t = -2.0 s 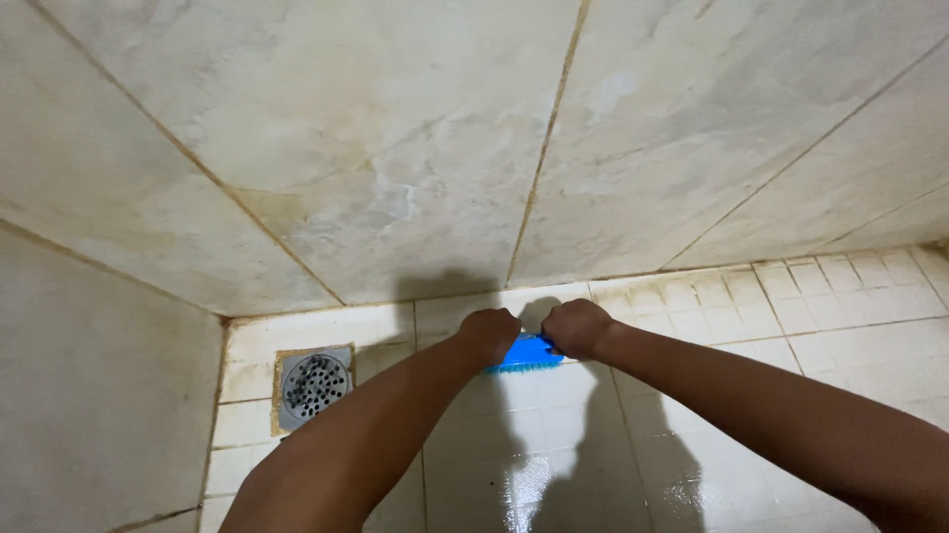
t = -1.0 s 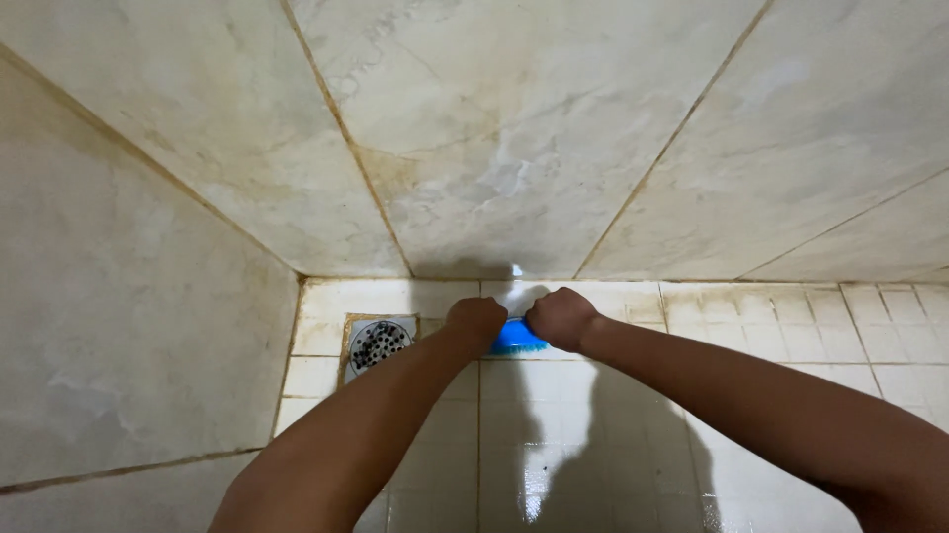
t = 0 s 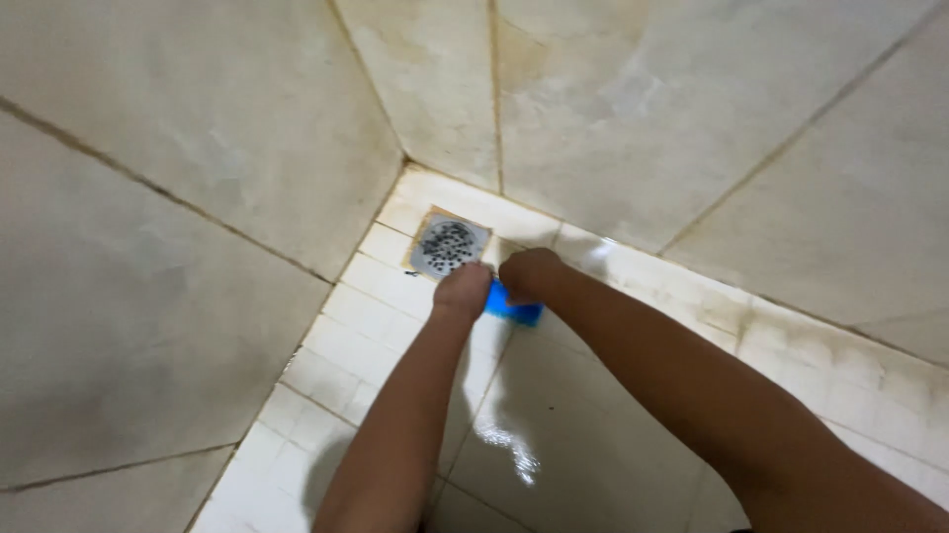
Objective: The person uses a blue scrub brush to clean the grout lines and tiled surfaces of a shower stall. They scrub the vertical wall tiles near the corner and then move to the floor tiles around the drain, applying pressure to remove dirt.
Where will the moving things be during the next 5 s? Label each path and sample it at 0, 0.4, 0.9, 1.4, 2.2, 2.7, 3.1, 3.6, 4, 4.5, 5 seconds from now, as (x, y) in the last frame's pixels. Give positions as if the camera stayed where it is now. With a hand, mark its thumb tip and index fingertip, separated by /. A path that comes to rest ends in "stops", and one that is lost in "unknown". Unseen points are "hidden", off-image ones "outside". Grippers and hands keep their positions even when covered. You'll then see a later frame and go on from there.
blue scrub brush: (510, 303) (517, 309) (523, 318) (523, 330) (560, 325) (602, 350) (570, 369) (587, 383) (592, 373) (609, 373) (613, 378)
left hand: (478, 279)/(480, 282) (482, 300)/(489, 298) (486, 314)/(492, 308) (489, 310)/(494, 306) (540, 311)/(545, 316) (626, 347)/(625, 349) (599, 352)/(597, 354) (566, 348)/(572, 352) (561, 357)/(563, 352) (578, 366)/(578, 353) (585, 371)/(587, 357)
right hand: (510, 302)/(527, 293) (523, 316)/(535, 294) (530, 320)/(542, 305) (532, 331)/(539, 320) (591, 337)/(589, 328) (646, 367)/(648, 373) (625, 369)/(628, 369) (623, 399)/(610, 390) (634, 377)/(624, 374) (649, 383)/(645, 385) (654, 388)/(652, 387)

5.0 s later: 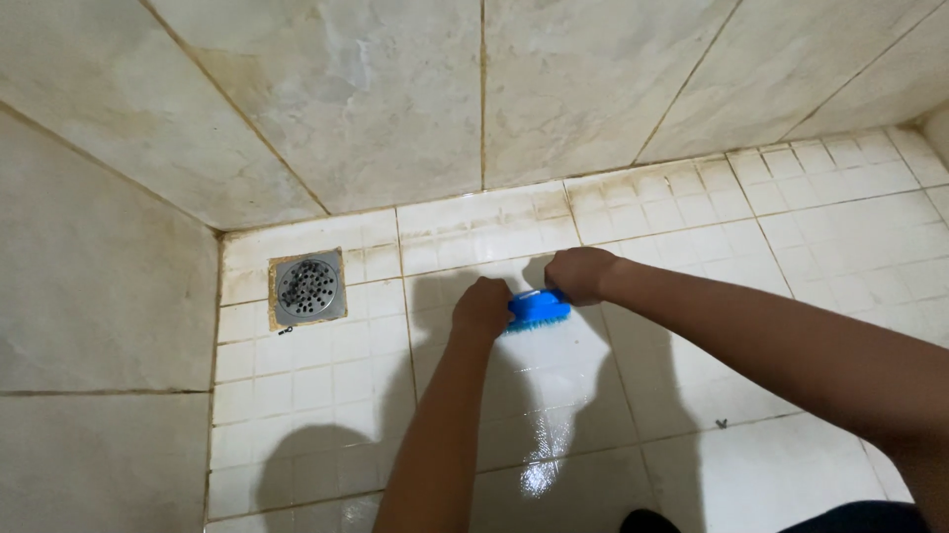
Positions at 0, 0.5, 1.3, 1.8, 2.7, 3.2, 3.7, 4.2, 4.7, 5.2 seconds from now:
left hand: (510, 318)/(506, 306) (518, 320)/(510, 307) (509, 312)/(504, 309) (500, 307)/(501, 308) (485, 300)/(486, 300) (485, 302)/(486, 301) (493, 313)/(489, 304) (490, 300)/(490, 303) (494, 310)/(493, 305) (501, 318)/(495, 304)

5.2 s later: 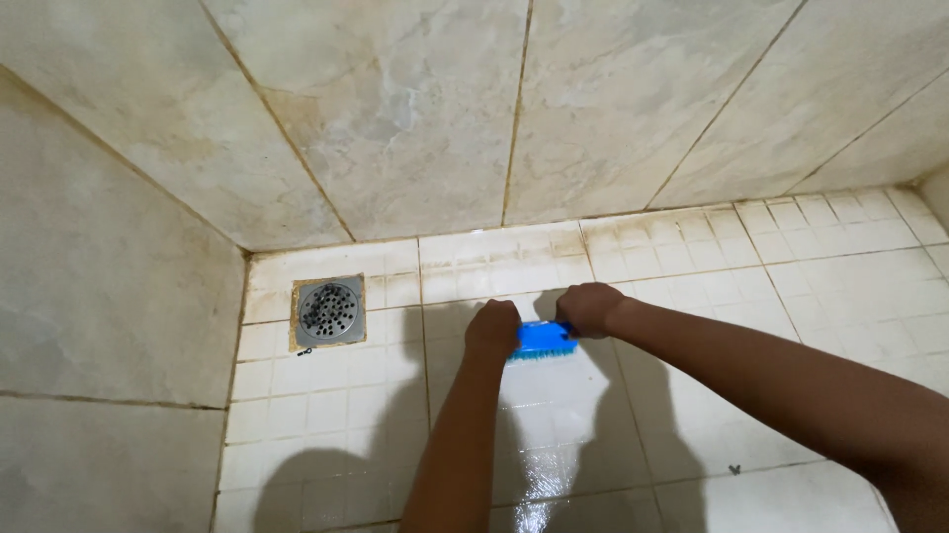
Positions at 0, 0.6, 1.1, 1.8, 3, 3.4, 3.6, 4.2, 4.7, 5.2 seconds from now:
blue scrub brush: (540, 341) (536, 342) (535, 335) (534, 336) (520, 369) (513, 351) (516, 345) (530, 341) (543, 338) (555, 334)
left hand: (514, 339)/(508, 325) (510, 337)/(508, 323) (506, 323)/(502, 320) (504, 333)/(502, 321) (489, 374)/(487, 348) (485, 360)/(484, 342) (488, 350)/(488, 335) (503, 351)/(500, 335) (518, 351)/(515, 337) (532, 347)/(525, 329)
right hand: (571, 334)/(569, 331) (568, 345)/(570, 337) (567, 336)/(572, 331) (562, 334)/(565, 327) (550, 375)/(554, 362) (543, 352)/(544, 337) (547, 350)/(551, 336) (561, 345)/(572, 328) (576, 333)/(584, 325) (590, 326)/(596, 321)

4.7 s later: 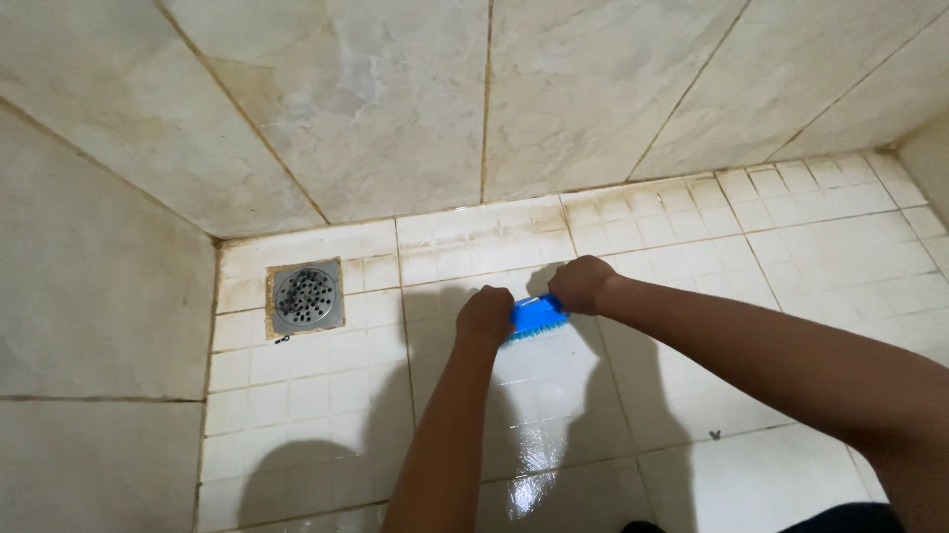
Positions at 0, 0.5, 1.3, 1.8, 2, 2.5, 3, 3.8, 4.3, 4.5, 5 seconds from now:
blue scrub brush: (534, 315) (546, 311) (555, 311) (558, 303) (559, 307) (553, 320) (551, 326) (545, 304) (542, 307) (539, 317) (536, 323)
left hand: (509, 329)/(505, 315) (522, 325)/(515, 307) (535, 326)/(527, 306) (539, 319)/(530, 301) (539, 320)/(528, 301) (522, 316)/(524, 303) (521, 318)/(521, 306) (516, 312)/(516, 301) (512, 315)/(513, 302) (506, 304)/(509, 300) (502, 309)/(504, 304)
right hand: (567, 310)/(575, 301) (581, 303)/(588, 297) (594, 310)/(598, 296) (594, 295)/(596, 285) (593, 299)/(597, 287) (585, 323)/(594, 307) (585, 332)/(592, 315) (580, 293)/(586, 291) (577, 296)/(582, 293) (574, 322)/(583, 305) (565, 327)/(577, 314)

